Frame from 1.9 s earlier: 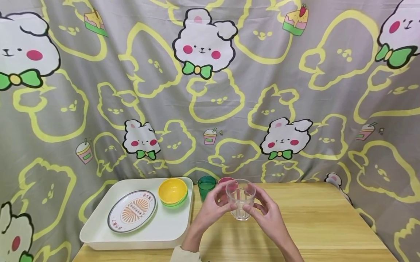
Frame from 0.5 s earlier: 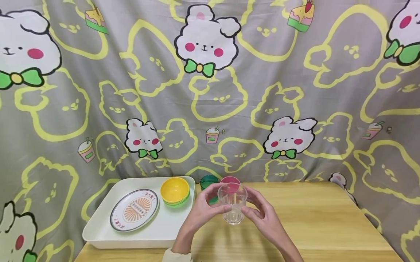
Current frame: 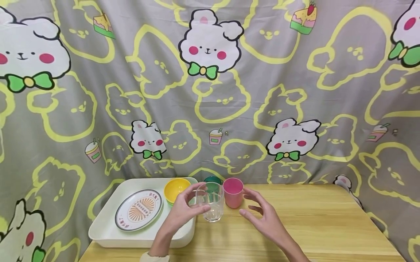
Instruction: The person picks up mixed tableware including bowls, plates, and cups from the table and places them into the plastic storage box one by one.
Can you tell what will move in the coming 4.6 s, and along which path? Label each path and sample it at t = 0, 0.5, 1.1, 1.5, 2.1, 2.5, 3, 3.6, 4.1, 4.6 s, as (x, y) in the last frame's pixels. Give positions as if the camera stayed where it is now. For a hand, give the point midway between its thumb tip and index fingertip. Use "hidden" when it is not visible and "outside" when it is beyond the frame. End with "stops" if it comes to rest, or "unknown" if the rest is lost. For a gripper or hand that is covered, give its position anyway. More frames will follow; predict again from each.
clear glass cup: (211, 202) (180, 213) (173, 215) (174, 217) (178, 220) (175, 224) (172, 227) stops
pink plastic cup: (233, 193) (233, 193) (233, 193) (233, 193) (234, 195) (233, 197) (234, 200) (242, 208) (242, 213) (242, 217)
left hand: (207, 196) (181, 202) (171, 209) (170, 213) (172, 216) (171, 216) (170, 213) (172, 197) (184, 189) (200, 186)
right hand: (242, 201) (244, 196) (242, 189) (238, 189) (236, 190) (235, 192) (238, 192) (244, 193) stops

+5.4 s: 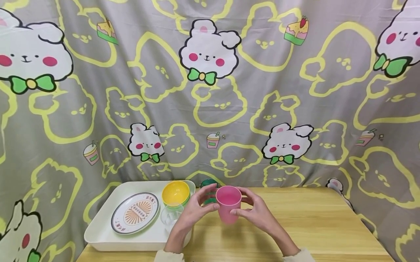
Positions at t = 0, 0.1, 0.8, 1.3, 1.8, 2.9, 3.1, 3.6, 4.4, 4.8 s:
pink plastic cup: (228, 205) (228, 205) (227, 208) (217, 207) (199, 199) (170, 200) (172, 201) (174, 206) (166, 208) (166, 208)
green translucent cup: (208, 188) (208, 188) (208, 188) (208, 188) (208, 188) (208, 188) (214, 190) (213, 190) (218, 189) (224, 185)
left hand: (219, 196) (220, 196) (224, 200) (215, 200) (193, 193) (162, 197) (163, 200) (166, 205) (164, 200) (167, 189)
right hand: (232, 201) (232, 202) (231, 205) (225, 205) (226, 194) (214, 190) (212, 190) (212, 190) (220, 185) (226, 182)

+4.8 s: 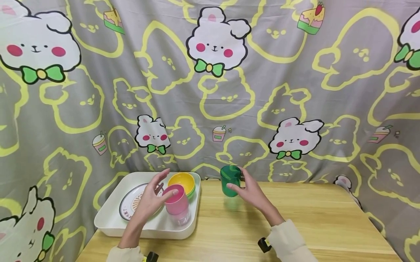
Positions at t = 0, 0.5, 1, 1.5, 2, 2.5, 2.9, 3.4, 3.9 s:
green translucent cup: (230, 180) (232, 179) (227, 183) (218, 187) (215, 194) (197, 186) (179, 180) (165, 183) (168, 189)
left hand: (172, 182) (189, 175) (207, 180) (219, 182) (219, 188) (200, 179) (181, 175) (164, 179) (167, 187)
right hand: (232, 176) (236, 174) (232, 178) (226, 183) (225, 190) (231, 192) (238, 196) (250, 203) (262, 212)

